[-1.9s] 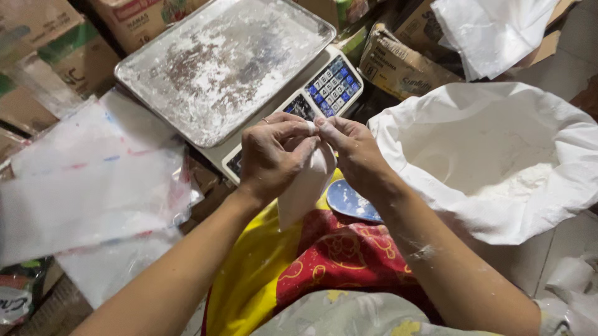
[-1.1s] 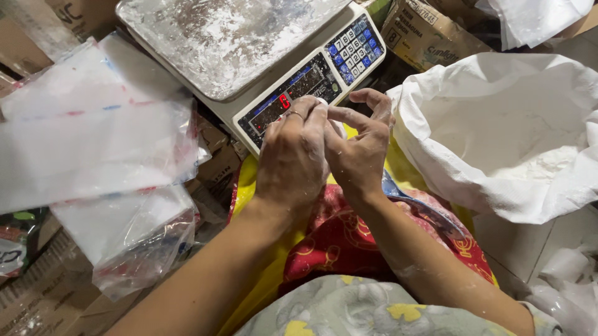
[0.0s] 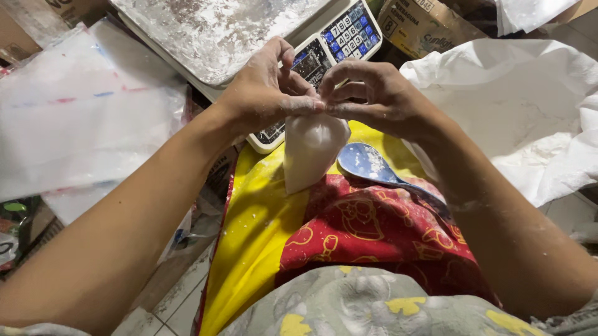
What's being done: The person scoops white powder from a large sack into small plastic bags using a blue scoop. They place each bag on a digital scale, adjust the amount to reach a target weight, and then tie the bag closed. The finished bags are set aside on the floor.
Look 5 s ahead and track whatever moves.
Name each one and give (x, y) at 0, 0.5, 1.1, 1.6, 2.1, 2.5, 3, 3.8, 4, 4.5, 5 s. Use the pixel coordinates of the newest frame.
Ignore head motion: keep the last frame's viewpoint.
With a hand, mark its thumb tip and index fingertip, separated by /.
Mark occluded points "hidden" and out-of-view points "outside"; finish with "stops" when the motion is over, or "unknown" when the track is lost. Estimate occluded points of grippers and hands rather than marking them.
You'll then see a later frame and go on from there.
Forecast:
knotted plastic bag of white powder: (312, 147) (312, 162) (314, 150) (322, 146) (381, 103) (502, 130) (557, 240) outside outside outside outside
left hand: (314, 101)/(290, 62) (312, 84)/(324, 67) (311, 104)/(330, 97) (322, 97)/(338, 100) (393, 22)/(410, 33) (595, 24)/outside outside (551, 309)/(540, 295) (558, 310)/(549, 288) (558, 304)/(551, 285) (562, 282)/(565, 265)
right hand: (332, 113)/(322, 93) (321, 112)/(325, 108) (322, 85)/(317, 99) (342, 68)/(334, 100) (448, 21)/(430, 30) (520, 168)/(484, 129) outside/(584, 244) outside outside outside outside

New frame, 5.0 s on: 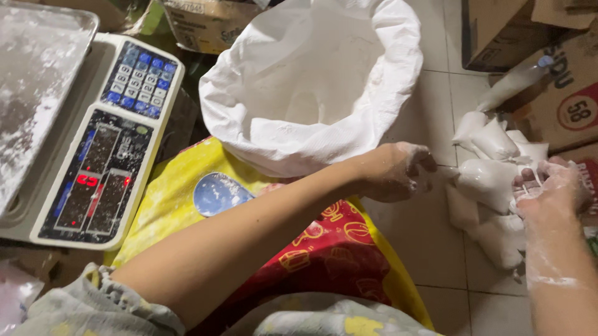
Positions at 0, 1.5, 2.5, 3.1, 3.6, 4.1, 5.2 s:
open clear plastic bag: hidden hidden outside outside outside (38, 221) (191, 113)
left hand: (426, 190)/(429, 169) (143, 240)/(140, 218) outside outside outside (11, 228)/(27, 219) (166, 115)/(171, 105)
right hand: (558, 164)/(556, 162) (203, 169)/(200, 156) outside (3, 279)/(17, 247) (25, 259)/(38, 219) (62, 213)/(65, 214) (230, 105)/(228, 98)

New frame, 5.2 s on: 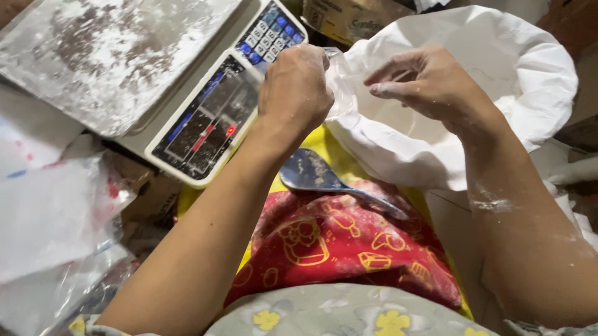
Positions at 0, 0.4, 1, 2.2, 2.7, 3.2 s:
open clear plastic bag: (338, 86) (355, 83) (359, 86) (364, 93) (362, 93) (360, 89)
translucent plastic scoop: hidden (430, 127) hidden (428, 108) (386, 114) (395, 103)
left hand: (314, 79)/(321, 71) (336, 80)/(344, 62) (342, 83)/(353, 65) (341, 87)/(356, 70) (341, 85)/(355, 68) (335, 87)/(351, 65)
right hand: (377, 92)/(371, 84) (406, 110)/(405, 88) (418, 77)/(484, 45) (418, 111)/(426, 88) (380, 112)/(395, 100) (419, 96)/(416, 96)

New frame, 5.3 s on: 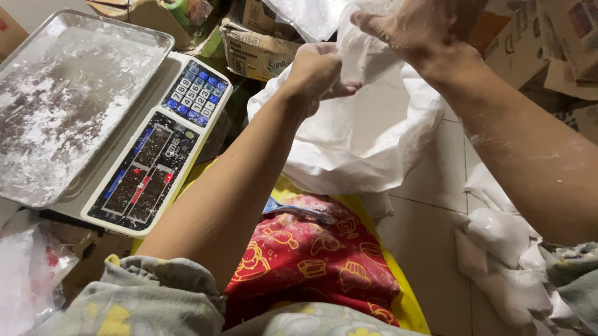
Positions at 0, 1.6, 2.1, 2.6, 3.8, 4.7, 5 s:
open clear plastic bag: (344, 84) (350, 88) (349, 89) (330, 106) (180, 35) (49, 89) (50, 88)
translucent plastic scoop: (378, 37) hidden hidden (419, 29) hidden hidden hidden
left hand: (340, 70)/(355, 55) (347, 65)/(367, 31) (347, 69)/(357, 26) (327, 75)/(333, 30) outside outside outside

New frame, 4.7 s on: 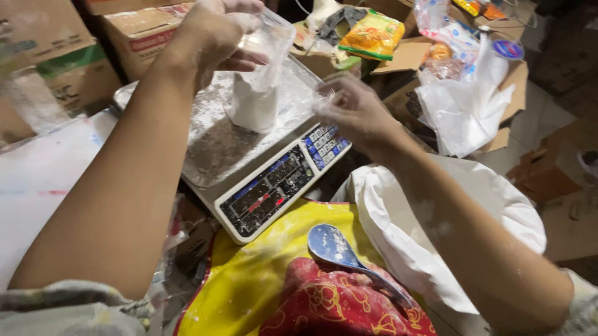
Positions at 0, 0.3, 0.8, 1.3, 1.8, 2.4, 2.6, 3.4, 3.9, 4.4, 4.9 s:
blue plastic spoon: (348, 259) (348, 259) (346, 251) (340, 150) (306, 22) (292, 63) (299, 62) (324, 53) (315, 49) stops
left hand: (251, 19)/(261, 9) (210, 20)/(202, 2) (200, 50)/(200, 47) (222, 71)/(216, 56) (243, 94)/(230, 54) (250, 98)/(231, 48) (255, 100)/(230, 50) (235, 98)/(225, 63) (233, 99)/(227, 62) (235, 97)/(226, 61) (239, 110)/(226, 87)
right hand: (314, 113)/(318, 94) (361, 261)/(357, 222) (370, 271)/(377, 269) (386, 172)/(388, 171) (334, 28)/(338, 22) (310, 57)/(322, 68) (336, 62)/(335, 71) (370, 64)/(363, 71) (352, 52)/(351, 56) (351, 51)/(349, 57) (369, 67)/(364, 77)

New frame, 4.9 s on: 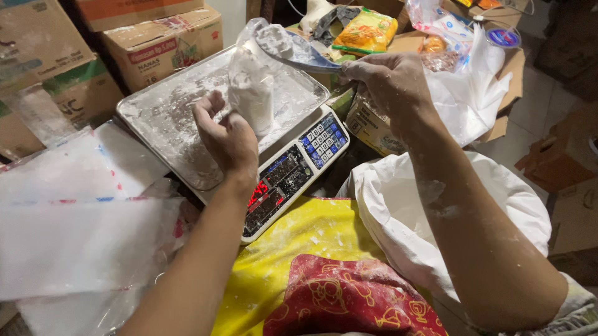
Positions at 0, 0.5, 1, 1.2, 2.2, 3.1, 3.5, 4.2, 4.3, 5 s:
open clear plastic bag: (252, 86) (252, 86) (252, 86) (252, 86) (252, 86) (257, 83) (249, 83) (239, 87) (239, 96) (263, 98)
blue plastic spoon: (304, 54) (376, 99) (507, 202) (503, 223) (340, 292) stops
left hand: (232, 118)/(219, 97) (351, 165)/(347, 144) (395, 177)/(392, 159) (398, 182)/(395, 163) (325, 163)/(321, 142) (251, 62)/(224, 52) (234, 29)/(239, 35) (217, 11)/(216, 20) (237, 26)/(239, 27) (259, 56)/(273, 61)
right hand: (350, 68)/(347, 78) (415, 121)/(405, 127) (543, 219)/(538, 230) (520, 254)/(526, 245) (380, 306)/(367, 300) (268, 60)/(266, 61) (271, 31)/(266, 29) (243, 85)/(232, 60) (234, 72)/(228, 62) (239, 22)/(234, 41)

